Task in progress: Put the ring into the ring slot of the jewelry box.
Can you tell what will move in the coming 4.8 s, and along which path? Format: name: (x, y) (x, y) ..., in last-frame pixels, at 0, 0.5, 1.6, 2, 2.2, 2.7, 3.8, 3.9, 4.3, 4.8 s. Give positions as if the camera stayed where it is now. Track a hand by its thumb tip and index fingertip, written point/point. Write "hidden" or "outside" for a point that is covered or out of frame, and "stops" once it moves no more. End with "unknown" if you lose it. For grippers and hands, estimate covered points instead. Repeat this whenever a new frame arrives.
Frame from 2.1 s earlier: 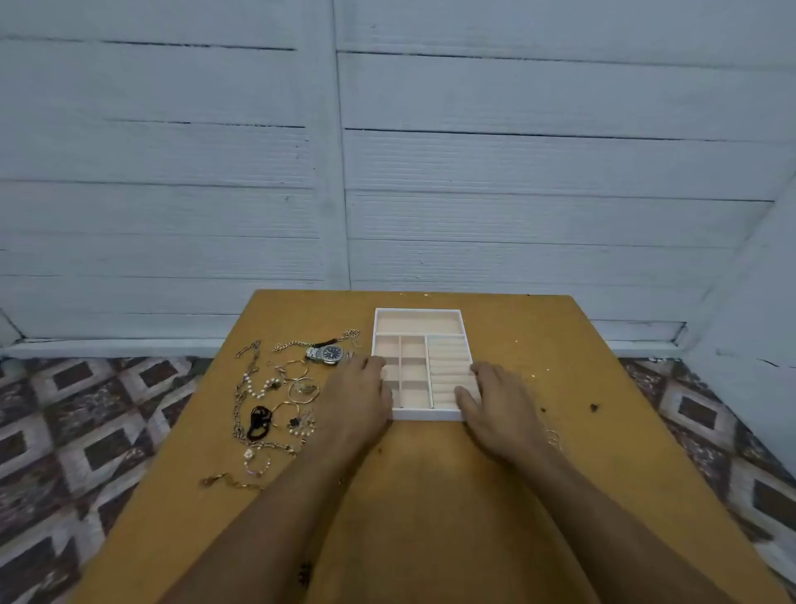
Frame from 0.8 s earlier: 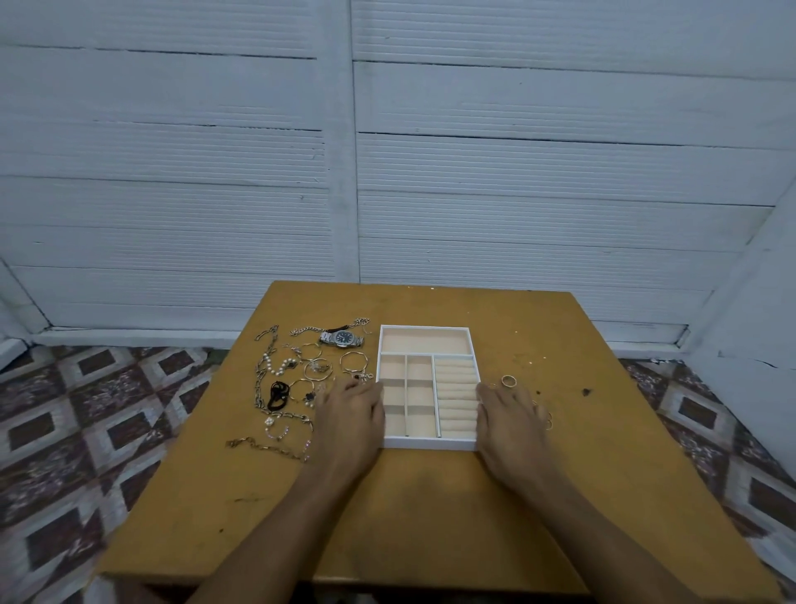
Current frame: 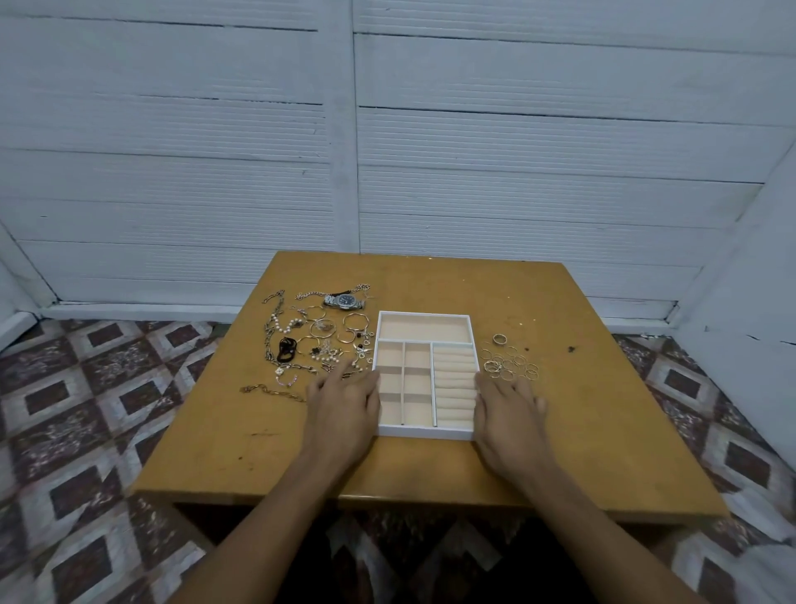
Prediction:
thin metal ring: hidden hidden hidden hidden hidden (470, 346) (439, 358) stops
thin metal ring: hidden hidden hidden hidden (533, 374) (528, 359) (493, 369) stops
left hand: (372, 382)/(377, 369) (370, 399)/(374, 379) (512, 368)/(509, 361) (514, 372)/(504, 360) (518, 375)/(511, 367) (473, 346)/(467, 346) (439, 353)/(438, 355) (439, 351)/(436, 352) (441, 352)/(440, 351) (423, 372)/(439, 366)
right hand: (483, 391)/(475, 372) (485, 406)/(477, 382) (533, 371)/(527, 360) (530, 375)/(533, 372) (534, 377)/(541, 373) (534, 359)/(528, 353) (499, 370)/(490, 366) (503, 371)/(492, 367) (501, 372)/(490, 367) (493, 369)/(486, 367)

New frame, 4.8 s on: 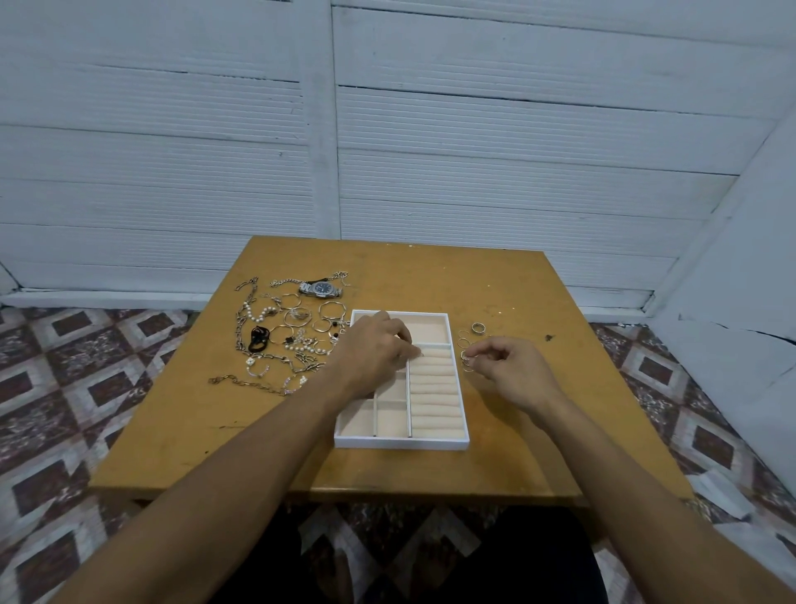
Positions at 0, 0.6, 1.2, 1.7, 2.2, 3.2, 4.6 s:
thin metal ring: (465, 359) (447, 346) (435, 351) (434, 353) stops
left hand: (399, 362)/(416, 355) (380, 347)/(391, 340) (382, 355)/(384, 351) (381, 357)/(385, 352) (393, 357)/(400, 353) (500, 363)/(497, 352) (424, 359)/(420, 358)
right hand: (470, 359)/(463, 356) (459, 341)/(445, 342) (442, 345)/(436, 345) (446, 351)/(439, 353) (458, 352)/(439, 345) (529, 358)/(516, 351) (508, 358)/(514, 357)

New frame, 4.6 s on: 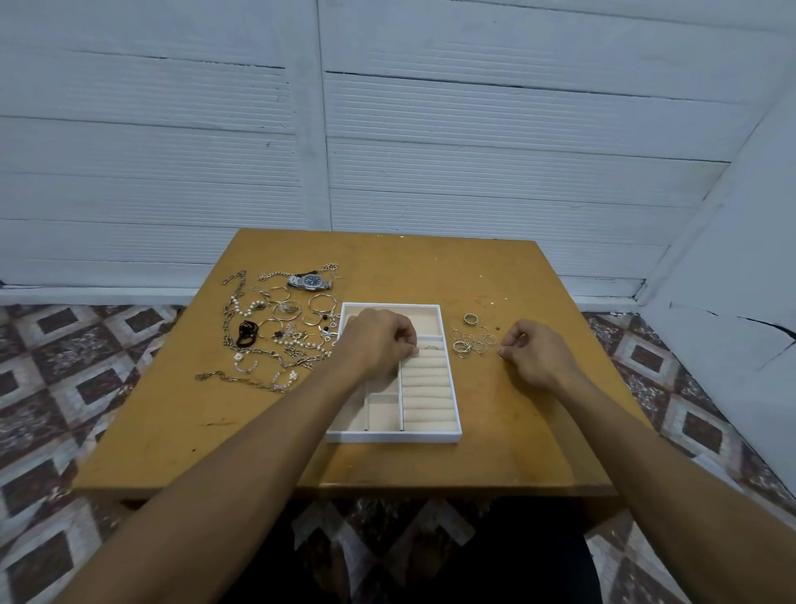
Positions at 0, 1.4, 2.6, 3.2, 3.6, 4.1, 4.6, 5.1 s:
thin metal ring: (500, 347) (456, 347) (422, 354) (423, 356) (431, 356) hidden hidden hidden
left hand: (416, 351)/(412, 350) (403, 351)/(419, 340) (388, 352)/(395, 346) (396, 348)/(403, 342) (402, 347)/(411, 341) (468, 345)/(465, 334) (484, 344)/(475, 334) (485, 324)/(478, 322)
right hand: (501, 349)/(506, 348) (467, 352)/(462, 349) (427, 347)/(418, 349) (431, 353)/(417, 352) (446, 357)/(430, 354) (519, 345)/(509, 336) (505, 341)/(497, 339) (496, 339)/(492, 337)

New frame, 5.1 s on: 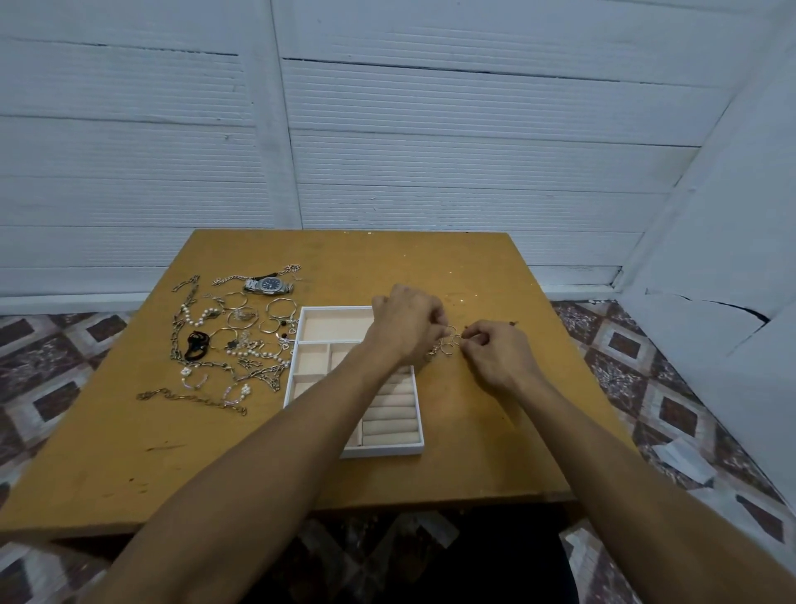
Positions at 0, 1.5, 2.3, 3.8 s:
thin metal ring: (446, 330) (374, 368) (374, 375) (368, 377)
thin metal ring: (460, 339) (438, 350) (414, 357) (393, 371)
left hand: (451, 325)/(444, 323) (369, 361)/(376, 357) (360, 382)/(381, 368) (356, 367)/(358, 348)
right hand: (464, 339)/(460, 337) (444, 351)/(446, 351) (420, 358)/(416, 357) (411, 369)/(393, 362)

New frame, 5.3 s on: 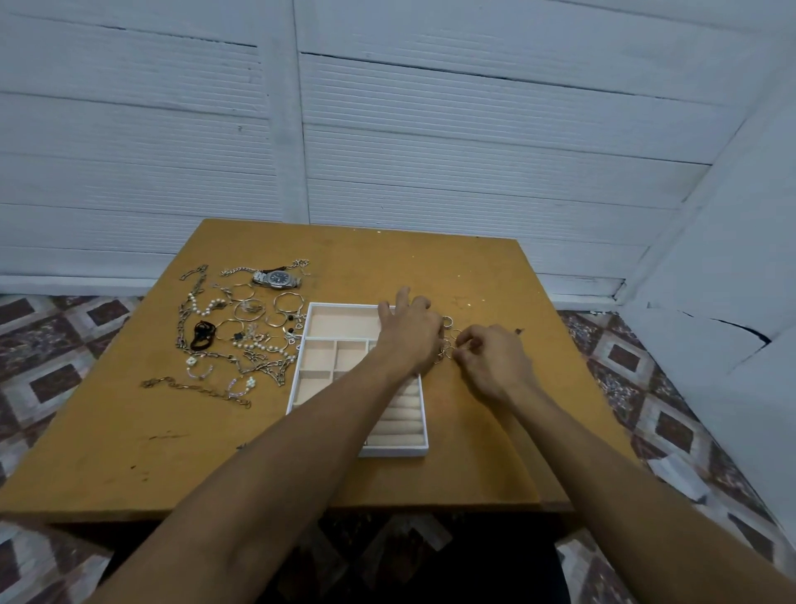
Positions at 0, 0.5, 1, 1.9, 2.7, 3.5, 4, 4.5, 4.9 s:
thin metal ring: hidden hidden hidden hidden (384, 325) (376, 377) (380, 383) stops
thin metal ring: hidden hidden (465, 355) (473, 358) (451, 362) (415, 376) (412, 378) (403, 378) (398, 382)
left hand: (439, 337)/(439, 331) (443, 335)/(446, 334) (440, 341)/(441, 335) (455, 353)/(442, 338) (398, 345)/(392, 338) (381, 366)/(384, 363) (372, 384)/(395, 367) (357, 372)/(373, 361) (362, 375)/(372, 361)
right hand: (451, 348)/(452, 345) (457, 347)/(454, 348) (467, 354)/(470, 357) (477, 354)/(475, 355) (459, 352)/(457, 356) (423, 371)/(421, 375) (423, 371)/(418, 376) (409, 371)/(405, 377) (407, 373)/(404, 378)

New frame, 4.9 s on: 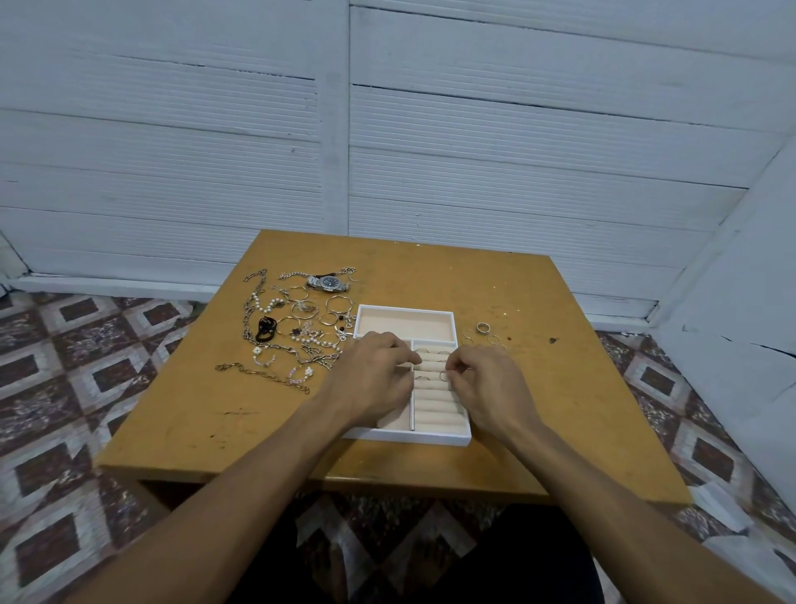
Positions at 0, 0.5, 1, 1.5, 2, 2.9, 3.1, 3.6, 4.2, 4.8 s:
thin metal ring: hidden hidden hidden hidden (499, 348) (454, 377) (450, 382) (443, 385) stops
left hand: (411, 368)/(419, 357) (414, 368)/(421, 357) (436, 358)/(440, 345) (491, 341)/(485, 331) (485, 343)/(479, 335) (429, 372)/(426, 368) (435, 375)/(432, 372) (430, 382)/(427, 377) (419, 384)/(432, 378) (397, 374)/(416, 360)
right hand: (451, 369)/(447, 374) (452, 387)/(443, 383) (473, 370)/(463, 358) (497, 349)/(505, 344) (497, 343)/(505, 345) (458, 374)/(458, 376) (453, 379)/(454, 382) (447, 384)/(448, 385) stops

